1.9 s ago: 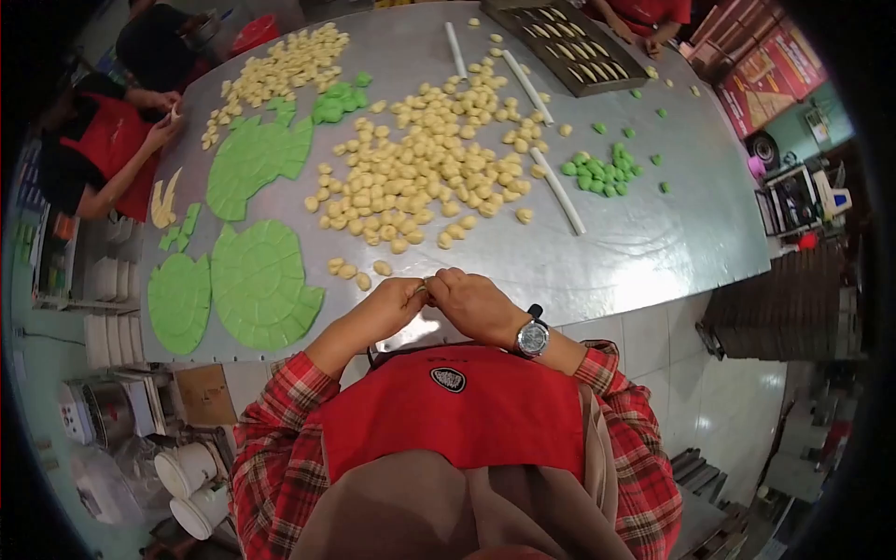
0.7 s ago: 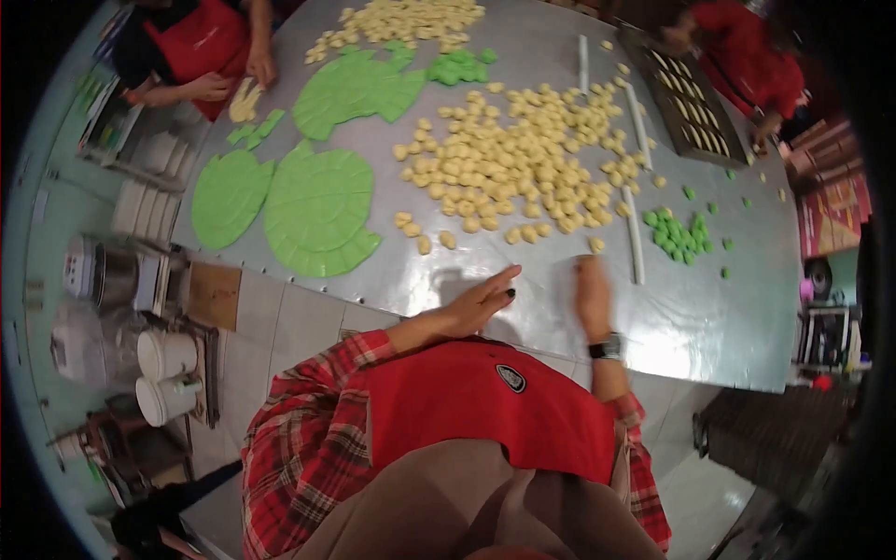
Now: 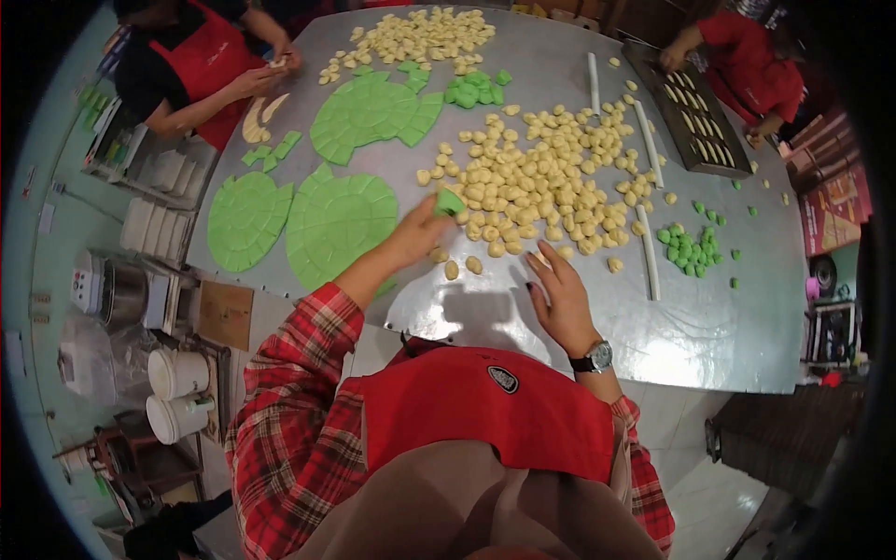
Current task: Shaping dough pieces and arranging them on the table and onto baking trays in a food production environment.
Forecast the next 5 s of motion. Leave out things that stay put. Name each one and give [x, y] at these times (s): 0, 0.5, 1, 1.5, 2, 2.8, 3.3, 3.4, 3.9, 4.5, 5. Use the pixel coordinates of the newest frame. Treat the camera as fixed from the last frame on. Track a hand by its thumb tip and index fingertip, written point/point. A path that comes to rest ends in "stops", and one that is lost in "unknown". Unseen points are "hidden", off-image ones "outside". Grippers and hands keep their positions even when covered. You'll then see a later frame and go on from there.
green dough piece: [448, 204] [536, 306] [551, 301] [564, 297] hidden hidden hidden hidden hidden hidden hidden
green dough piece: [382, 281] [382, 281] [382, 281] [382, 281] [378, 286] [526, 314] [604, 298] [618, 295] [675, 282] hidden hidden
yellow dough ball: hidden [677, 227] [677, 227] [677, 227] [677, 227] [677, 227] [677, 227] [677, 227] [676, 222] [675, 217] [672, 193]
left hand: [449, 220]/[453, 209] [515, 311]/[522, 308] [530, 296]/[545, 280] [547, 301]/[551, 277] [363, 284]/[379, 269] [510, 314]/[514, 319] [530, 292]/[542, 276] [499, 303]/[509, 288] [470, 308]/[483, 288] [369, 312]/[372, 303] [386, 304]/[389, 297]
right hand: [532, 289]/[529, 256] [544, 341]/[544, 334] [587, 302]/[591, 278] [559, 304]/[558, 290] [606, 291]/[605, 266] [525, 367]/[533, 364] [567, 300]/[572, 276] [576, 324]/[580, 303] [668, 289]/[670, 273] [677, 226]/[677, 212] [678, 189]/[677, 180]

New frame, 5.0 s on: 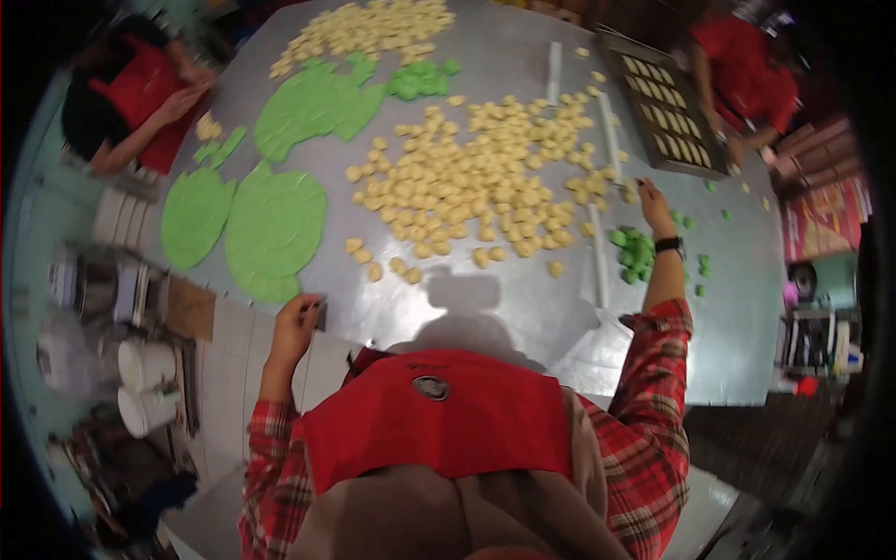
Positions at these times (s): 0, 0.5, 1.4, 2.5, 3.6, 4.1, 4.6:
green dough piece: hidden [265, 173] [289, 118] hidden hidden hidden hidden
green dough piece: hidden [291, 292] [291, 292] [291, 292] [292, 287] [341, 338] [456, 332]
left hand: [315, 308]/[317, 300] [258, 181]/[259, 167] [293, 131]/[291, 113] [501, 309]/[515, 291] [306, 292]/[288, 303] [343, 347]/[341, 339] [460, 336]/[461, 347]
right hand: [637, 188]/[637, 178] [488, 306]/[478, 289] [457, 271]/[447, 257] [531, 321]/[536, 292] [510, 286]/[503, 266] [461, 321]/[445, 303] [473, 348]/[469, 333]

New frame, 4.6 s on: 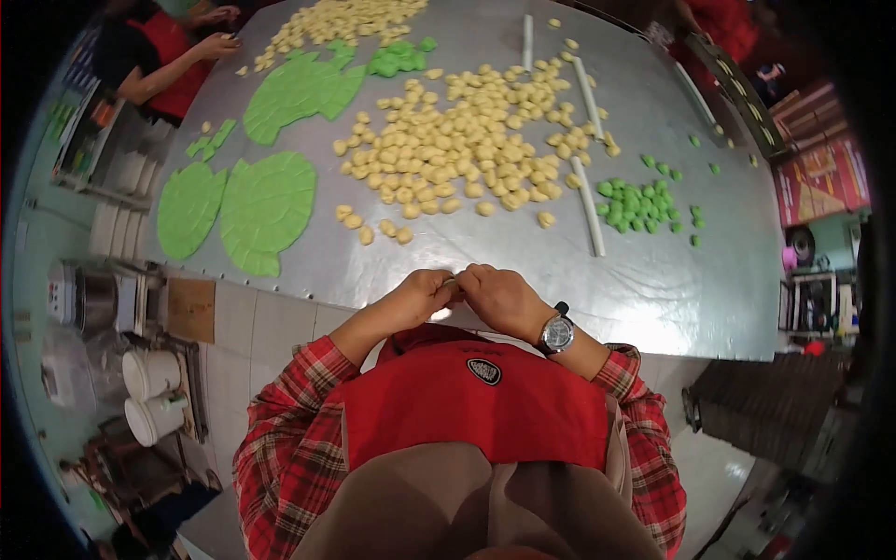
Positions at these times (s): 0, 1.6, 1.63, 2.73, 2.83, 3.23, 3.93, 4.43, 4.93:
green dough piece: [267, 265] [264, 257] [265, 259] [508, 299] [518, 323] [545, 292] [580, 249] hidden hidden
green dough piece: hidden hidden hidden hidden hidden hidden hidden [262, 258] [432, 291]
left hand: [455, 288]/[457, 300] [279, 262]/[269, 275] [280, 259]/[269, 269] [486, 281]/[486, 294] [471, 262]/[475, 265] [495, 275]/[506, 255] [453, 262]/[455, 256] [268, 252]/[259, 261] [424, 299]/[432, 292]
right hand: [470, 300]/[464, 285] [552, 222]/[545, 198] [529, 226]/[519, 202] [504, 308]/[501, 303] [517, 319]/[511, 317] [526, 287]/[528, 258] [580, 257]/[578, 241] [571, 246]/[566, 223] [463, 303]/[446, 271]

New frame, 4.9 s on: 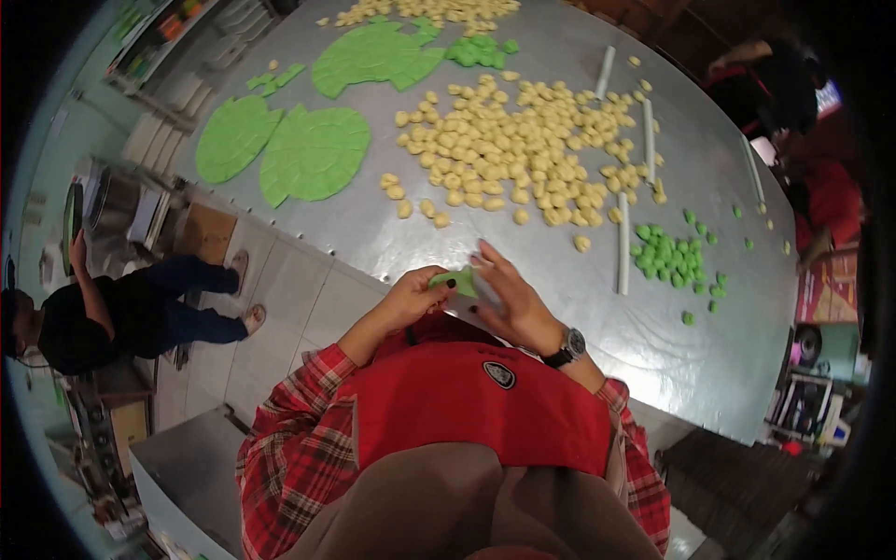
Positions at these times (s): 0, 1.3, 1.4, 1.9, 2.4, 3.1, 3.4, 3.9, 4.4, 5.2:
green dough piece: [455, 281] [514, 292] [518, 292] hidden hidden hidden hidden hidden hidden hidden
green dough piece: hidden hidden hidden [275, 196] [324, 225] [499, 294] [479, 252] [542, 266] [598, 280] hidden
left hand: [445, 286]/[454, 282] [478, 280]/[492, 258] [508, 273]/[516, 252] [280, 193]/[256, 187] [332, 234]/[343, 228] [498, 293]/[498, 307] [483, 263]/[487, 267] [490, 252]/[501, 233] [514, 272]/[518, 245] [278, 185]/[270, 186]
right hand: [483, 300]/[476, 264] [521, 319]/[521, 291] [520, 297]/[523, 273] [636, 279]/[648, 254] [531, 299]/[524, 275] [505, 308]/[506, 294] [539, 337]/[534, 335] [555, 296]/[558, 272] [594, 282]/[603, 266] unknown

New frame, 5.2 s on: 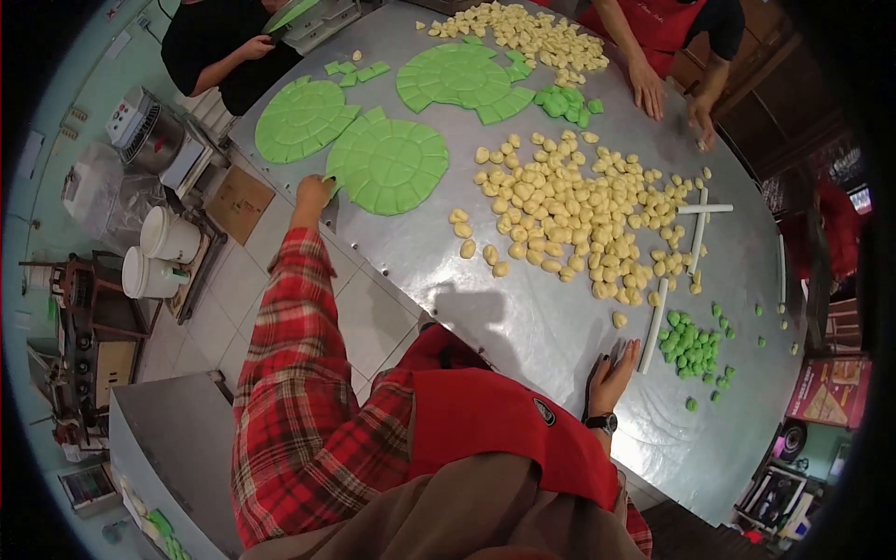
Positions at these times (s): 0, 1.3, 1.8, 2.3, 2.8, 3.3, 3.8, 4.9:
green dough piece: [333, 186] hidden hidden [572, 312] hidden hidden hidden hidden
green dough piece: hidden hidden hidden hidden [334, 168] [340, 178] [262, 215] [561, 370]
left hand: [332, 183]/[322, 181] [519, 345]/[540, 328] [539, 342]/[558, 331] [562, 321]/[571, 303] [405, 193]/[402, 181] [342, 170]/[340, 171] [265, 207]/[264, 206] [548, 357]/[535, 367]

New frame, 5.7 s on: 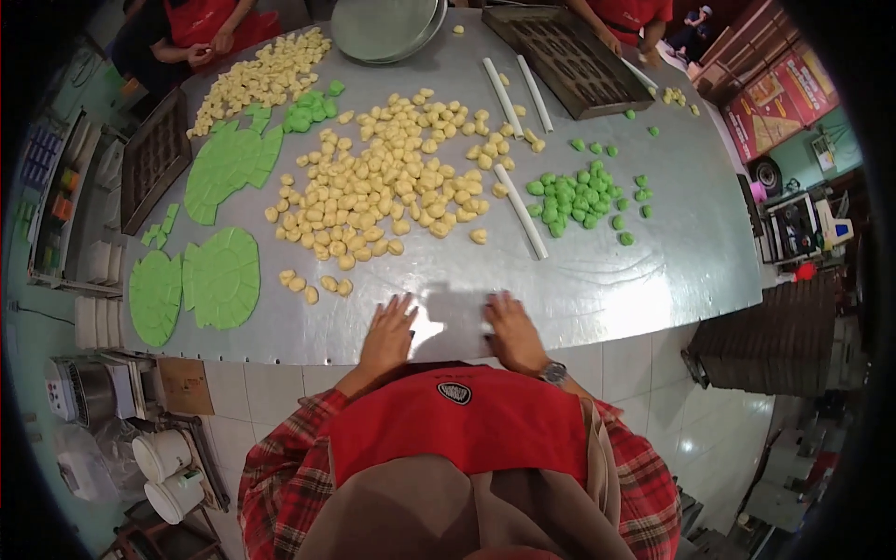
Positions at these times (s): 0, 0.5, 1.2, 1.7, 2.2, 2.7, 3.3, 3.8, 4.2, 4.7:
handful of yellow dough balls: hidden hidden hidden [405, 203] [508, 211] [688, 129] [683, 137] stops
handful of yellow dough balls: hidden hidden hidden hidden [464, 196] [464, 196] [460, 200] [433, 225] [493, 244] [678, 162]
left hand: [412, 330]/[419, 305] [442, 293]/[442, 270] [431, 309]/[437, 301] [426, 306]/[433, 300] [420, 311]/[429, 301] [413, 327]/[420, 311] [425, 316]/[431, 303] [427, 312]/[435, 301] [429, 305]/[438, 296] [453, 297]/[448, 270]
right hand: [489, 334]/[486, 303] [540, 294]/[540, 290] [417, 170]/[438, 165] [391, 203]/[402, 176] [528, 184]/[514, 174] [700, 103]/[700, 104] [466, 182]/[462, 177] [445, 241]/[435, 210] [484, 221]/[473, 225] [676, 155]/[674, 150]

